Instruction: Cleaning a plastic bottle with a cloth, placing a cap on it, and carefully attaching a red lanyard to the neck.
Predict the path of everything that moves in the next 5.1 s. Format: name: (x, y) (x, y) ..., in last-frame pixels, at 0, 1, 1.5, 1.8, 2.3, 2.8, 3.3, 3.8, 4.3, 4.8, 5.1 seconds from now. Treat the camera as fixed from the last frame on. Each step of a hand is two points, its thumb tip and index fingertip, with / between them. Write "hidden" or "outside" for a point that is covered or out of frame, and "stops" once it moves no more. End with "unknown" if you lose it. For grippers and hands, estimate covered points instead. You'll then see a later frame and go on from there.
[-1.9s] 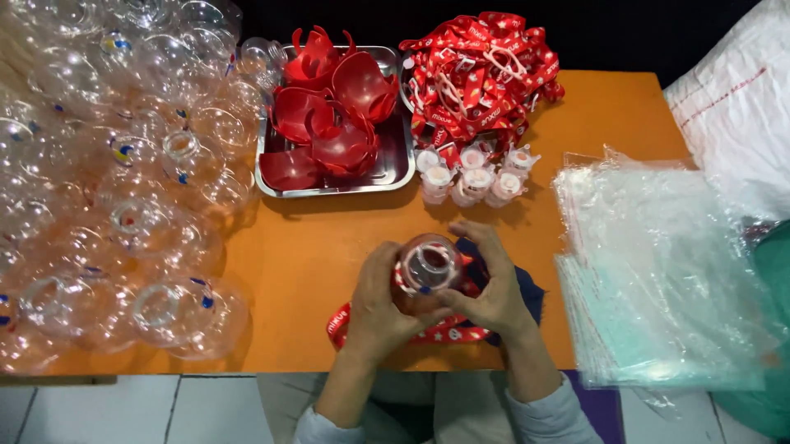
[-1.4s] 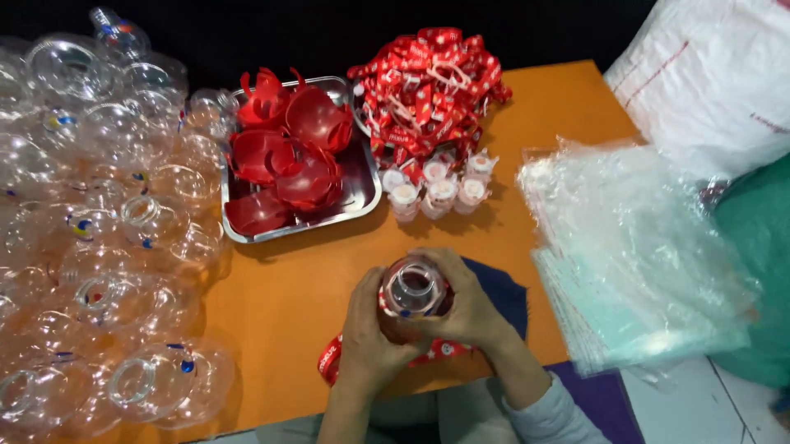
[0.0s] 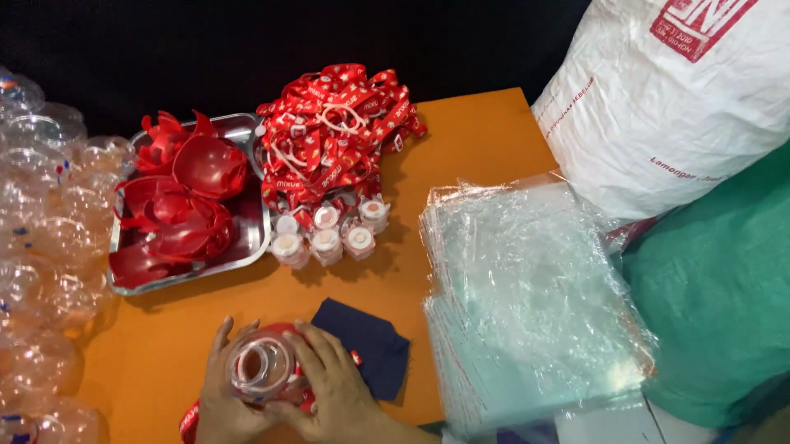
clear round plastic bottle: (267, 368) (260, 343) (262, 344) (263, 341) (263, 342) (258, 341) stops
white crown-shaped cap: (326, 241) (326, 241) (326, 241) (326, 241) (326, 241) (326, 241) (321, 245) (219, 334) (224, 339) (207, 343) (227, 335)
left hand: (301, 391)/(266, 338) (275, 392)/(257, 312) (274, 392)/(269, 312) (279, 398)/(263, 303) (282, 389)/(264, 308) (278, 388)/(260, 311) (271, 389)/(256, 313) stops
right hand: (271, 407)/(287, 331) (243, 386)/(261, 306) (257, 387)/(274, 310) (260, 381)/(274, 315) (288, 320)/(300, 283) (292, 286)/(313, 237) (315, 260)/(321, 247) (215, 354)/(200, 308) (211, 356)/(208, 324) (208, 372)/(179, 318) (216, 360)/(215, 307)

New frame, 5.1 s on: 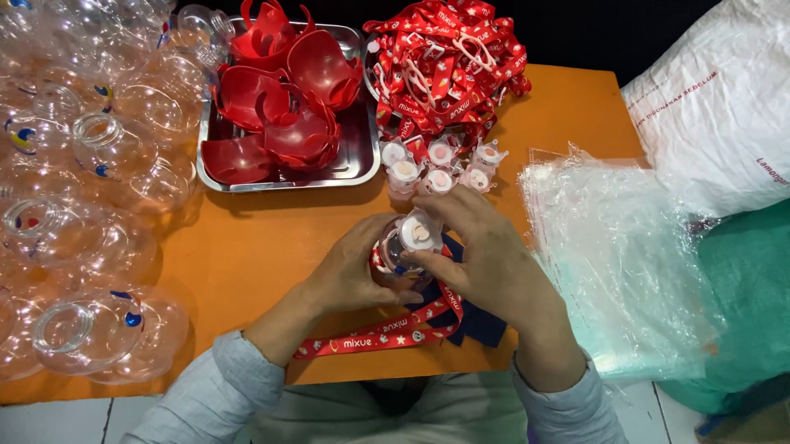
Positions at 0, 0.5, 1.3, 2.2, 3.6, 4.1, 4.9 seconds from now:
white crown-shaped cap: (420, 233) (423, 233) (424, 233) (425, 227) (430, 227) (498, 188) (445, 218)
right hand: (408, 257)/(413, 201) (419, 255)/(406, 207) (418, 250)/(410, 192) (396, 279)/(445, 161) (404, 246)/(436, 178) (479, 200)/(504, 171) (438, 238)/(448, 212)

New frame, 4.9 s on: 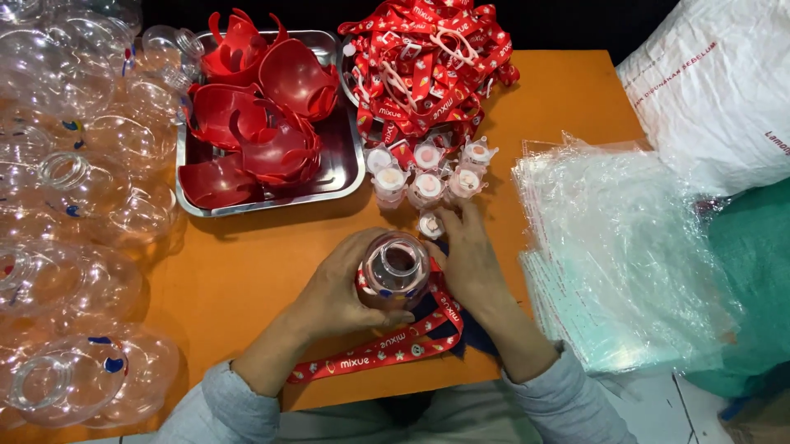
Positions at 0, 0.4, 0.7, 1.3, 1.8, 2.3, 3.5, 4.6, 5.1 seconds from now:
white crown-shaped cap: (465, 180) (465, 180) (466, 181) (435, 219) (398, 253) (398, 253) (470, 226) (468, 228) hidden
white crown-shaped cap: hidden hidden hidden (457, 186) (457, 186) (457, 186) (457, 186) (435, 216) (398, 256)
right hand: (427, 245)/(436, 217) (455, 197)/(489, 159) (459, 191)/(474, 181) (440, 242)/(456, 230) (403, 277)/(384, 226) (383, 284)/(405, 243) (470, 223)/(485, 194) (442, 235)/(448, 229) (402, 281)/(372, 236)

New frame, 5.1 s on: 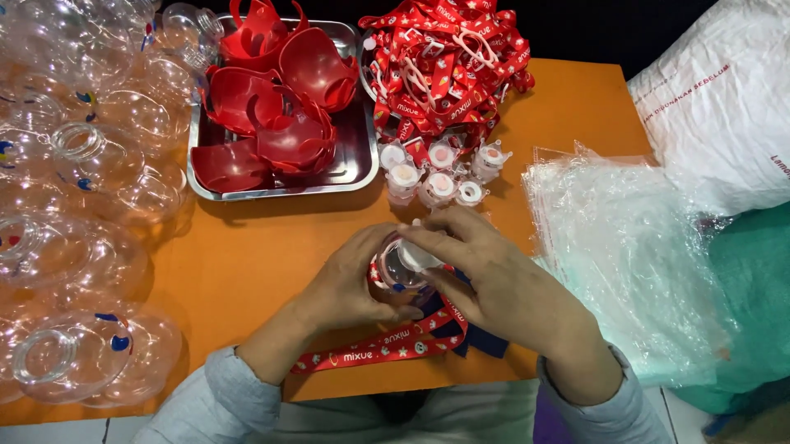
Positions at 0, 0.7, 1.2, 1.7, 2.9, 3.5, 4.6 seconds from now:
right hand: (423, 278)/(397, 231) (423, 279)/(398, 238) (407, 307)/(405, 193) (392, 300)/(409, 196) (395, 279)/(405, 208) (410, 275)/(423, 193) (490, 214)/(501, 203)

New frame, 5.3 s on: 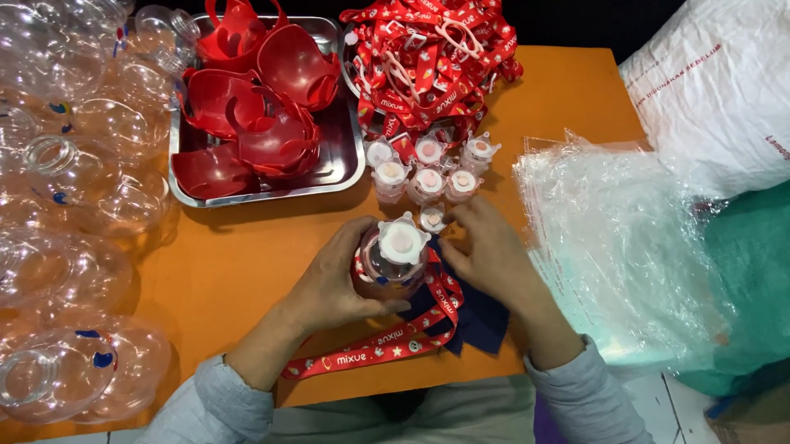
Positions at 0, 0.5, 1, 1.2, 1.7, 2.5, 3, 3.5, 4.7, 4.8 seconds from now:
white crown-shaped cap: (433, 218) (439, 221) (431, 177) stops
left hand: (406, 306)/(383, 223) (400, 309)/(382, 227) (401, 309)/(382, 226) (401, 309)/(382, 227) (395, 308)/(377, 218) (372, 326)/(358, 293) (365, 421)/(359, 404) (382, 318)/(332, 257) (297, 320)/(301, 315) (302, 324)/(302, 311)
right hand: (439, 244)/(443, 221) (437, 238)/(440, 235) (429, 190)/(434, 189) (431, 196)/(437, 186) (385, 292)/(407, 207) (624, 302)/(672, 276) (639, 299)/(634, 289) (449, 312)/(481, 245) (390, 377)/(395, 326) (391, 366)/(397, 332)

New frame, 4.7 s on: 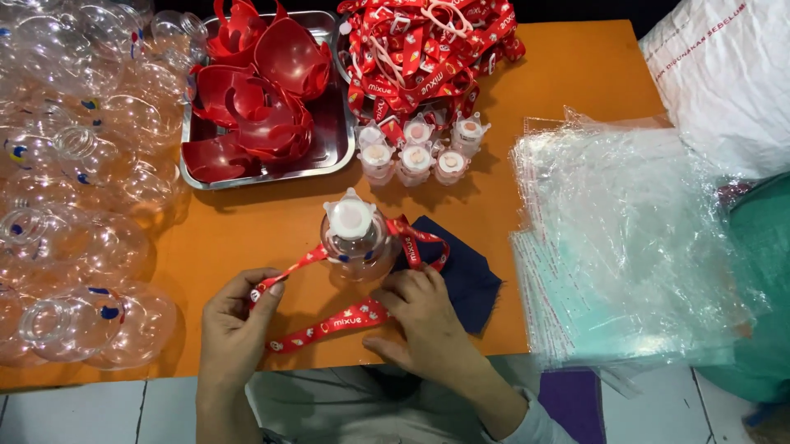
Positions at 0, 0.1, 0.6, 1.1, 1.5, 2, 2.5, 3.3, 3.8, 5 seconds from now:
red printed lanyard: (352, 319) (352, 324) (352, 326) (352, 326) (352, 326) (352, 326) (352, 326) (352, 326) (352, 326) (352, 358)
left hand: (277, 285)/(282, 282) (281, 288)/(282, 278) (361, 290)/(331, 207) (370, 284)/(338, 219) (370, 280)/(326, 224) (351, 294)/(341, 213) (352, 274)/(329, 208) (335, 281)/(339, 207) (344, 289)/(332, 200) (341, 369)/(343, 362)
right hand: (364, 343)/(372, 296) (365, 333)/(373, 302) (360, 289)/(407, 209) (365, 268)/(379, 212) (367, 260)/(374, 212) (330, 292)/(379, 204) (333, 274)/(378, 204) (329, 272)/(384, 210) (326, 275)/(389, 224) (348, 401)/(346, 313)

